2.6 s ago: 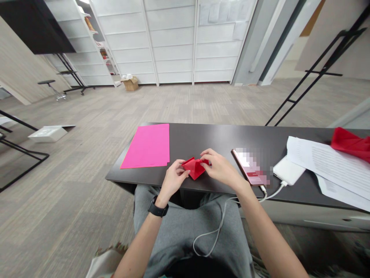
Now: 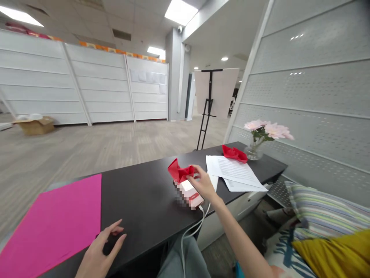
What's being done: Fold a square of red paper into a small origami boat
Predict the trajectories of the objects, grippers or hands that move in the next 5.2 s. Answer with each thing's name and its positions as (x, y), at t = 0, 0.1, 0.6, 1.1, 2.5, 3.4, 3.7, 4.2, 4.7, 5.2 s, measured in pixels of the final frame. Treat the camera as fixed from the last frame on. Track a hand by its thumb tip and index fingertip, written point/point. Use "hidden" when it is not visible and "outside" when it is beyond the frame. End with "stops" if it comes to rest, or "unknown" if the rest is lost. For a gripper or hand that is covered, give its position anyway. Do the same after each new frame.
small red origami boat: (181, 172) (198, 161) (198, 161) (184, 164) (182, 162) stops
pink paper sheet: (58, 224) (58, 224) (58, 224) (58, 224) (58, 224) (58, 224) (52, 224) (54, 225) (53, 221) (138, 206)
left hand: (122, 235)/(119, 222) (122, 235)/(120, 222) (122, 233)/(121, 222) (121, 234)/(122, 222) (120, 234)/(121, 222) (56, 268)/(59, 251) (13, 275)/(9, 260) outside/(28, 265) (19, 274)/(29, 259) outside/(131, 247)
right hand: (189, 176)/(189, 168) (204, 166)/(205, 160) (203, 164)/(204, 159) (188, 169)/(188, 162) (190, 167)/(188, 158) (76, 247)/(74, 226) (72, 253)/(68, 242) (70, 255)/(71, 244) (86, 232)/(73, 235) (165, 223)/(155, 222)

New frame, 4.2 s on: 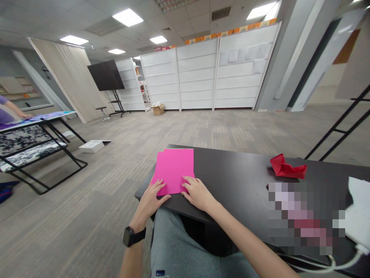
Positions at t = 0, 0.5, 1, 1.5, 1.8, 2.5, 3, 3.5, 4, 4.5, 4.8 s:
pink paper sheet: (175, 170) (177, 168) (227, 190) (228, 203) (231, 202) (231, 204) (229, 192) (228, 191) (228, 191) (232, 186) (225, 183)
smartphone: (299, 216) (299, 216) (299, 216) (299, 216) (299, 216) (299, 216) (299, 216) (301, 206) (322, 212) (339, 221) (339, 221)
white power bank: (358, 226) (358, 226) (358, 226) (358, 226) (358, 226) (358, 226) (358, 226) (358, 226) outside outside outside
left hand: (168, 195)/(166, 184) (168, 186)/(169, 182) (213, 238)/(221, 219) (201, 228)/(216, 218) (201, 225)/(220, 215) (207, 216)/(214, 210) (209, 193)/(205, 187) (209, 192)/(200, 177) (209, 192)/(200, 177) (215, 187)/(207, 172) (214, 192)/(211, 174)
right hand: (182, 193)/(181, 186) (192, 185)/(185, 182) (258, 227)/(244, 216) (268, 219)/(267, 205) (265, 209)/(271, 199) (284, 246)/(257, 211) (259, 205)/(252, 194) (288, 203)/(318, 196) (312, 211)/(350, 205) (242, 203)/(234, 189) (240, 199)/(234, 186)

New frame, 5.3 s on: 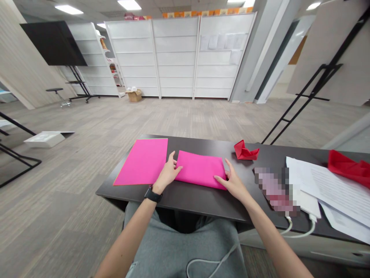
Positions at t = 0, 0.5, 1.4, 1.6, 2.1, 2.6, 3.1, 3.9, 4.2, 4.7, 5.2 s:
pink paper sheet: (201, 169) (203, 175) (203, 173) (202, 172) (203, 172) (207, 174) (205, 177) (202, 180) (204, 180) (204, 177) (205, 187)
left hand: (181, 166)/(175, 152) (186, 181)/(186, 177) (188, 183)/(184, 169) (186, 182)/(184, 167) (182, 180)/(185, 171) (180, 179)/(187, 170) (180, 175)/(180, 172) (182, 179)/(178, 177) (182, 181)/(177, 181) (181, 173)/(176, 165) (186, 190)/(174, 163)
right hand: (215, 175)/(224, 159) (221, 180)/(220, 175) (220, 182)/(219, 176) (219, 183)/(219, 174) (217, 184)/(219, 175) (231, 176)/(233, 169) (222, 182)/(226, 169) (223, 172)/(222, 168) (223, 171)/(222, 170) (222, 174)/(229, 159) (224, 182)/(233, 166)

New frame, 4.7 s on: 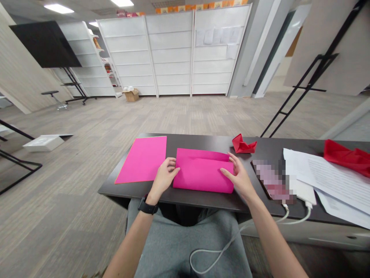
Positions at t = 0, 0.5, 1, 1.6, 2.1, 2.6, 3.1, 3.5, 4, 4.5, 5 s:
pink paper sheet: (203, 171) (204, 180) (197, 188) (200, 171) (198, 173) (200, 173) (200, 174) (200, 174) (199, 175) stops
left hand: (181, 168)/(176, 161) (186, 184)/(174, 159) (174, 199)/(180, 195) (183, 176)/(183, 170) (182, 174)/(178, 164) (185, 178)/(186, 170) (183, 179)/(184, 174) (189, 186)/(192, 180) (192, 192)/(199, 189) stops
right hand: (221, 167)/(228, 153) (223, 175)/(231, 159) (231, 222)/(232, 183) (221, 183)/(217, 175) (221, 180)/(216, 175) (221, 181)/(217, 177) (220, 183)/(218, 180) (219, 182)/(218, 180) (226, 180)/(220, 172) (225, 179)/(218, 171) (209, 178)/(205, 168)

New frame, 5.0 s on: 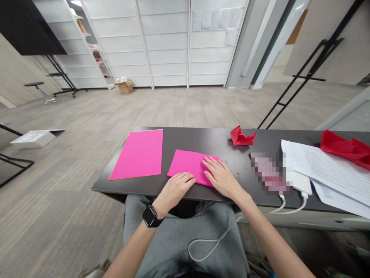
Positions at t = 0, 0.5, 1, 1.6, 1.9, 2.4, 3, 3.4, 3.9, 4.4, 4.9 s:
pink paper sheet: (194, 168) (194, 167) (193, 166) (195, 168) (195, 168) (195, 168) (194, 169) (193, 170) (199, 180) (197, 176) (198, 173)
left hand: (190, 185)/(197, 182) (190, 185)/(196, 181) (194, 193)/(199, 183) (193, 194)/(199, 181) (182, 192)/(188, 179) (174, 190)/(180, 176) (168, 192)/(175, 181) (168, 191)/(172, 183) (194, 201)/(193, 195) (191, 196)/(197, 193) (183, 176)/(184, 176)
right hand: (207, 172)/(203, 162) (204, 175)/(200, 163) (204, 176)/(200, 163) (196, 201)/(194, 180) (198, 202)/(194, 181) (211, 204)/(204, 184) (226, 205)/(218, 189) (224, 201)/(217, 192) (222, 209)/(211, 202) (213, 202)/(205, 195) (215, 181)/(212, 171)

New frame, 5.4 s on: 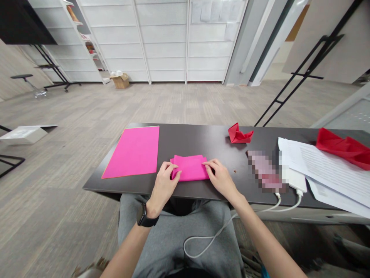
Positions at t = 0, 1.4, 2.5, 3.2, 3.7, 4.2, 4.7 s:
pink paper sheet: (190, 168) (186, 169) (187, 170) (187, 170) (188, 184) (196, 174) (194, 177)
left hand: (179, 171)/(178, 166) (175, 175)/(174, 168) (174, 176)/(178, 170) (170, 174)/(167, 162) (169, 196)/(179, 195) (178, 212)/(189, 203) (185, 209)/(190, 208)
right hand: (208, 166)/(201, 166) (203, 173)/(198, 168) (202, 176)/(198, 168) (199, 178)/(212, 152) (211, 199)/(198, 191) (210, 194)/(199, 191) (206, 194)/(199, 193)

